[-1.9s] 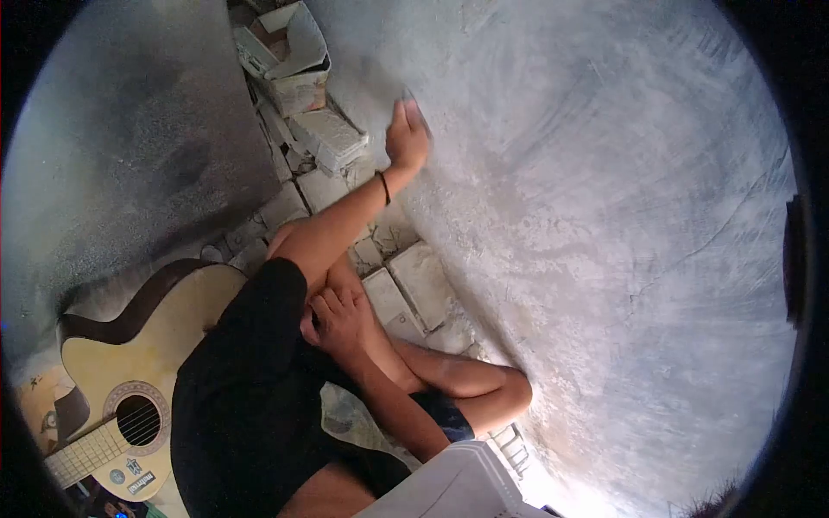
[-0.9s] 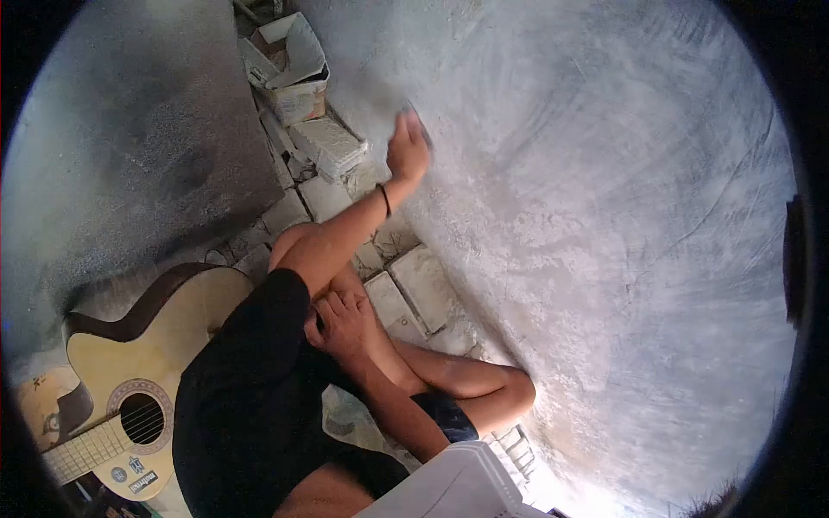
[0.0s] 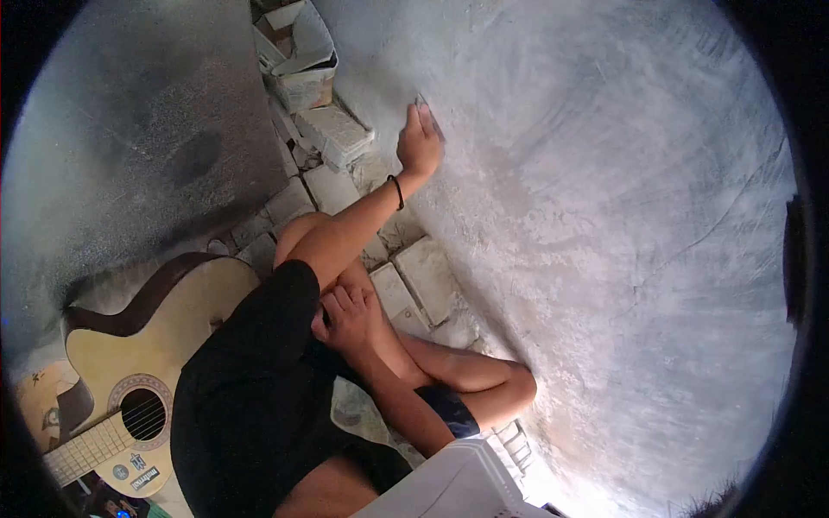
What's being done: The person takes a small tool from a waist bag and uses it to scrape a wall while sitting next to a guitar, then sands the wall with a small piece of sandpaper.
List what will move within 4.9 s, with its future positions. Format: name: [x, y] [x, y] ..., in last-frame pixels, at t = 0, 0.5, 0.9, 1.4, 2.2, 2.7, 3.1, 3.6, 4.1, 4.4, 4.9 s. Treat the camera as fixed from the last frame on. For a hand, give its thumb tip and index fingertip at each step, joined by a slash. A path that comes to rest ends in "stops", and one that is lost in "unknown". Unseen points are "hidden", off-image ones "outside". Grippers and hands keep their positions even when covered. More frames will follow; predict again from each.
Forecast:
small piece of sandpaper: [430, 119] [427, 103] [444, 129] [442, 140] [369, 148] [385, 156] [394, 157] [400, 154] [403, 157] [403, 144] [400, 143]
left hand: [431, 115]/[425, 115] [429, 97]/[425, 94] [441, 111]/[435, 115] [438, 130]/[429, 132] [376, 135]/[376, 139] [389, 143]/[384, 144] [393, 144]/[393, 135] [400, 157]/[412, 134] [398, 164]/[405, 139] [395, 150]/[407, 137] [387, 143]/[403, 141]
right hand: [317, 310]/[323, 302] [319, 311]/[324, 300] [318, 310]/[323, 298] [319, 307]/[325, 296] [322, 313]/[329, 311] [322, 317]/[331, 314] [323, 316]/[334, 315] stops

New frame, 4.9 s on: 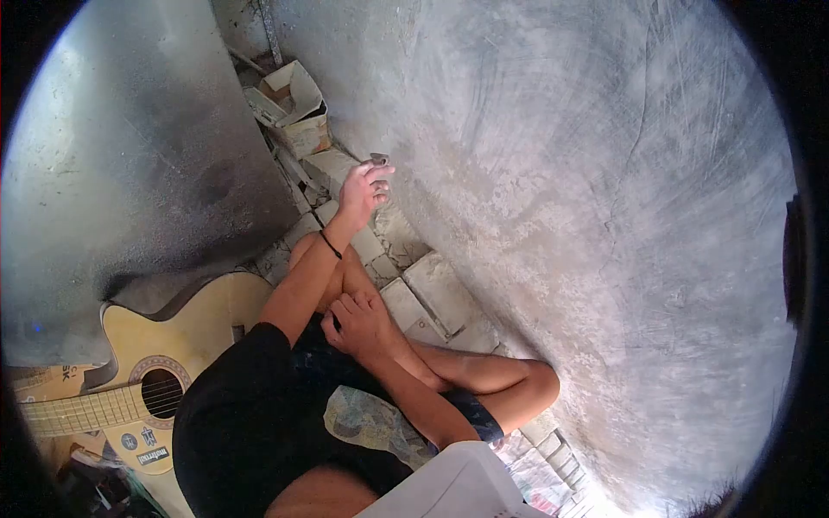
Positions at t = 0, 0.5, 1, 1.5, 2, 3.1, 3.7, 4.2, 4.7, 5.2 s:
small piece of sandpaper: [378, 162] [380, 162] [377, 128] [381, 125] [382, 124] [398, 147] stops
left hand: [367, 163]/[382, 160] [380, 168]/[382, 170] [377, 125]/[378, 134] [378, 118]/[380, 128] [377, 115]/[380, 124] [395, 137]/[395, 141] stops
right hand: [329, 314]/[337, 313] [330, 313]/[337, 314] [329, 316]/[333, 311] [328, 313]/[330, 303] stops

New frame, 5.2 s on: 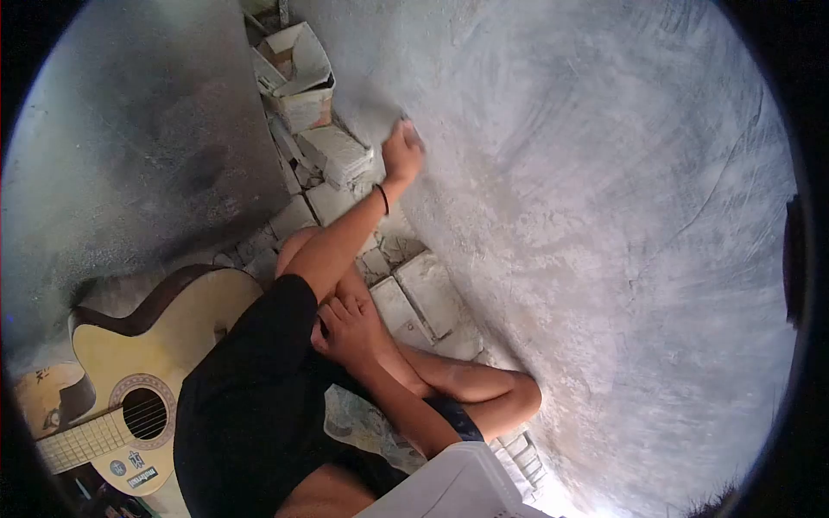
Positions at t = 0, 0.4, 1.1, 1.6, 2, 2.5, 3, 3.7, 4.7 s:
small piece of sandpaper: [413, 133] [419, 142] [421, 133] [427, 117] [436, 119] [425, 108] [424, 107] [411, 101] [406, 105]
left hand: [414, 131]/[414, 133] [414, 124]/[413, 130] [420, 123]/[417, 131] [424, 105]/[423, 114] [429, 105]/[428, 111] [424, 103]/[423, 106] [426, 99]/[423, 105] [414, 93]/[411, 101] [407, 95]/[405, 101]

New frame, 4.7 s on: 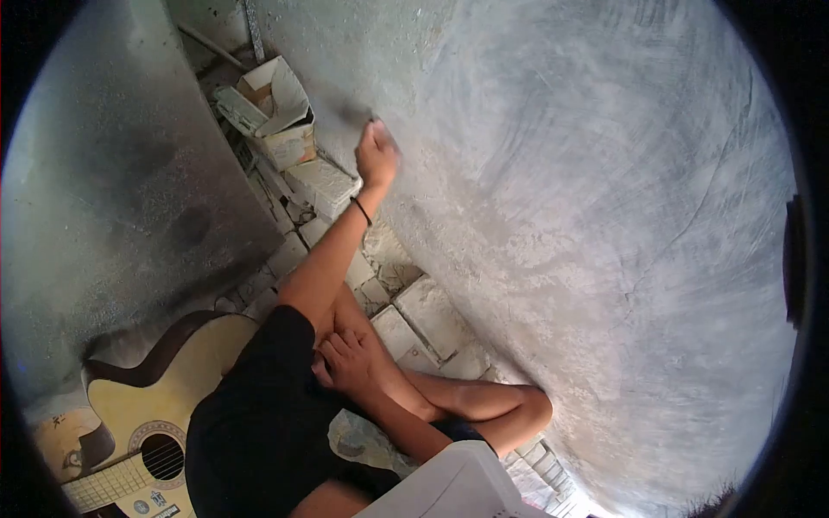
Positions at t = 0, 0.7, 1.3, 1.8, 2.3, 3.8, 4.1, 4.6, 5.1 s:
small piece of sandpaper: [385, 135] [378, 141] [372, 164] [369, 166] [370, 173] [427, 114] [435, 101] [427, 143] [440, 97]
left hand: [384, 125]/[384, 131] [373, 131]/[373, 139] [367, 152]/[369, 161] [358, 155]/[369, 165] [361, 162]/[371, 174] [438, 116]/[430, 117] [442, 113]/[434, 120] [436, 140]/[431, 140] [445, 112]/[441, 108]

